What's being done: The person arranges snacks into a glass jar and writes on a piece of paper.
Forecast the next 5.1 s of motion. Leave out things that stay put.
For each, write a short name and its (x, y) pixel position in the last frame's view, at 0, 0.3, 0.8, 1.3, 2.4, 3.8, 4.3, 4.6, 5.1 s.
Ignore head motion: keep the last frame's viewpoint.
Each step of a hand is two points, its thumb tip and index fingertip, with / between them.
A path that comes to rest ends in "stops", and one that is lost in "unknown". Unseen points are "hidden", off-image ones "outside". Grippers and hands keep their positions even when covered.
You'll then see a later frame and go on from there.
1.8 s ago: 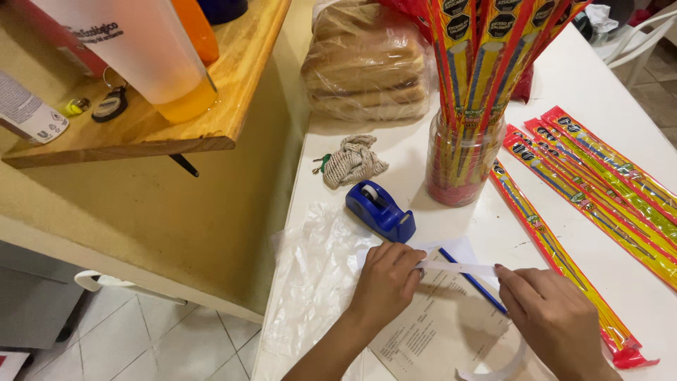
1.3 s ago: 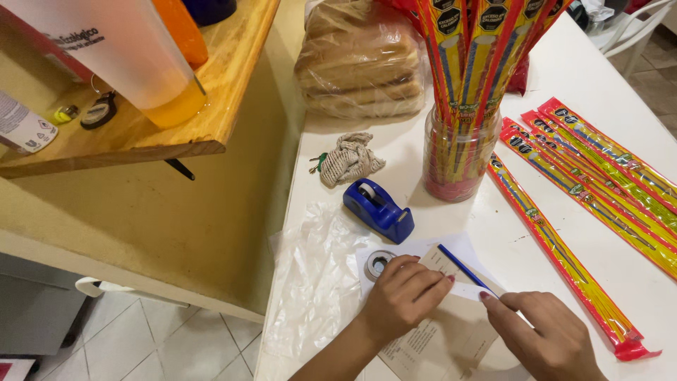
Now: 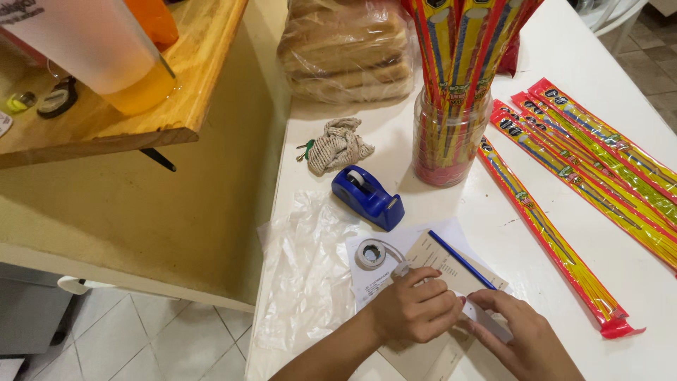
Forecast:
blue pen: (463, 261) (463, 261) (463, 257) (476, 247) (495, 287) stops
left hand: (461, 300)/(456, 303) (448, 282)/(445, 288) (438, 280)/(436, 293) (448, 294)/(457, 295) (442, 282)/(437, 293) stops
right hand: (469, 328)/(472, 300) (485, 317)/(480, 311) (485, 295)/(492, 283) (511, 277)/(505, 253) (464, 301)/(473, 307) stops

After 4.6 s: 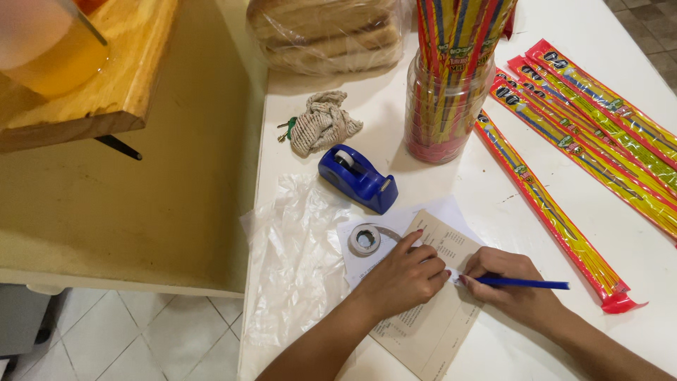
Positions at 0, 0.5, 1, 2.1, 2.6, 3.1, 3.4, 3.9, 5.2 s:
blue pen: (512, 283) (513, 281) (518, 277) (499, 278) (500, 276) (501, 277) (501, 276) (500, 276) (475, 266)
right hand: (464, 282)/(474, 288) (464, 281)/(474, 286) (465, 275)/(473, 280) (453, 281)/(464, 286) (454, 279)/(464, 285) (454, 279)/(464, 285) (455, 277)/(465, 284) (454, 277)/(465, 281) (477, 270)/(483, 258)

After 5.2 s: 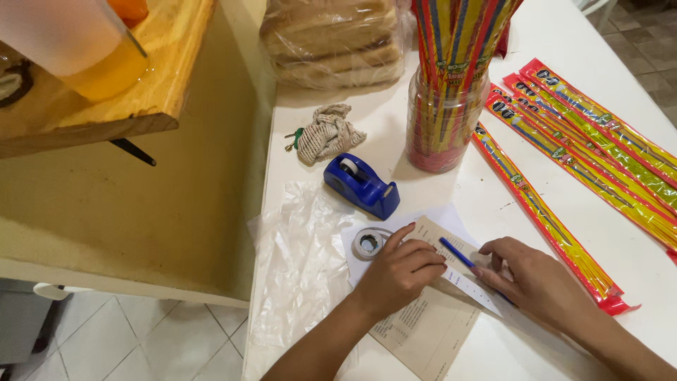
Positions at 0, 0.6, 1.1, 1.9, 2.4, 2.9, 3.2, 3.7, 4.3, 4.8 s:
blue pen: (473, 267) (482, 291) stops
small white price sticker: hidden hidden (452, 267) (558, 202) (542, 203) (540, 204) (540, 209) (543, 212) stops
left hand: (433, 262)/(441, 270) (442, 272)/(430, 276) (449, 276)/(453, 272) (451, 280)/(455, 278) (449, 279)/(454, 280) (448, 279)/(456, 281) (448, 279)/(455, 280) (449, 280)/(455, 281) (451, 279)/(455, 276) (455, 281)/(458, 272)
right hand: (476, 274)/(482, 262) (467, 276)/(464, 262) (458, 276)/(451, 261) (561, 211)/(556, 206) (548, 212)/(541, 203) (547, 214)/(539, 206) (546, 222)/(539, 214) (545, 233)/(532, 223) (551, 230)/(550, 218) (471, 280)/(463, 263)

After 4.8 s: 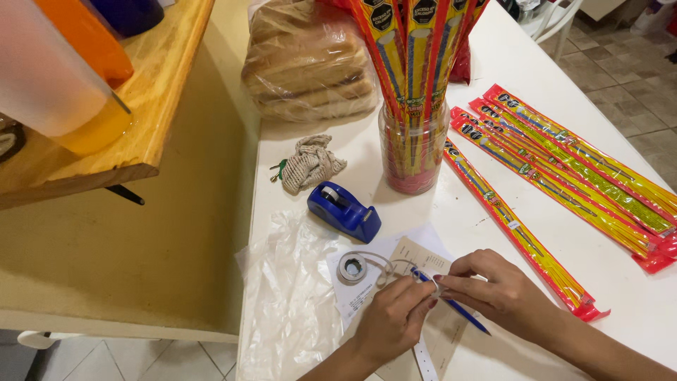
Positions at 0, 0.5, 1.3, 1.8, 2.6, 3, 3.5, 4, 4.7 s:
long red-yellow candy packet: (541, 181) (541, 181) (541, 181) (541, 181) (541, 181) (541, 181) (542, 189) (535, 220) (514, 221)
small white price sticker: hidden hidden hidden (434, 278) (515, 248) (550, 215) (567, 225) (563, 252) hidden
left hand: (433, 298)/(435, 289) (429, 300)/(438, 295) (428, 299)/(440, 286) (428, 297)/(439, 284) (430, 300)/(441, 287) (434, 304)/(435, 289) (445, 308)/(446, 311) (531, 296)/(538, 266) (548, 300)/(544, 261)
right hand: (448, 295)/(438, 279) (449, 292)/(441, 280) (447, 294)/(443, 280) (456, 293)/(440, 278) (526, 253)/(513, 248) (561, 220)/(553, 217) (580, 225)/(571, 221) (571, 258)/(557, 250) (528, 227)/(521, 215)

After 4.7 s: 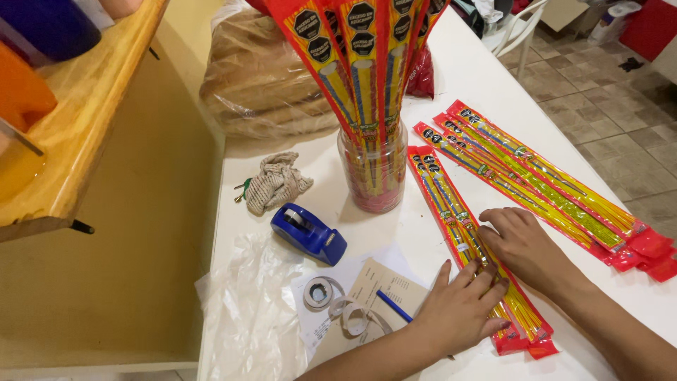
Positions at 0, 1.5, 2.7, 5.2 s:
long red-yellow candy packet: (461, 247) (462, 247) (453, 246) (446, 256)
long red-yellow candy packet: (476, 241) (478, 242) (472, 241) (464, 249)
long red-yellow candy packet: (506, 186) (506, 186) (494, 215) (483, 234)
left hand: (509, 323)/(505, 281) (506, 322)/(504, 280) (502, 317)/(506, 285) (388, 336)/(380, 344)
right hand: (489, 245)/(483, 234) (504, 261)/(484, 242) (515, 254)/(514, 237) unknown

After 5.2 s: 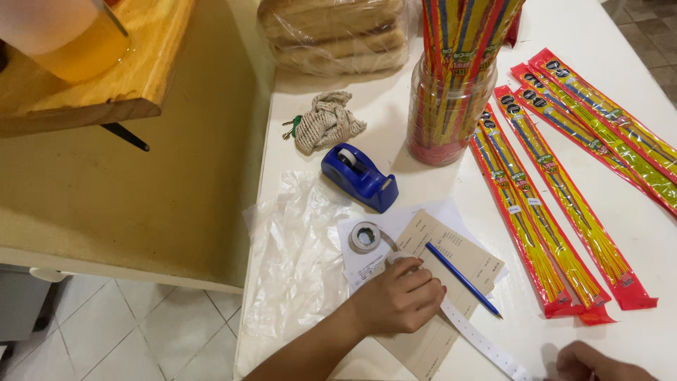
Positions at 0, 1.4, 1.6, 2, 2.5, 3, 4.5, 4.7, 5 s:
roll of white price labels: (365, 237) (373, 242) (374, 244) (371, 236) (365, 228) (373, 256) (349, 232) (352, 235) (384, 264)
left hand: (443, 285)/(433, 292) (406, 279)/(382, 255) (369, 279)/(374, 247) (369, 250)/(368, 239) (375, 239)/(360, 242) (383, 272)/(360, 268) (373, 233)/(343, 220) (376, 237)/(345, 223) (406, 283)/(381, 265)

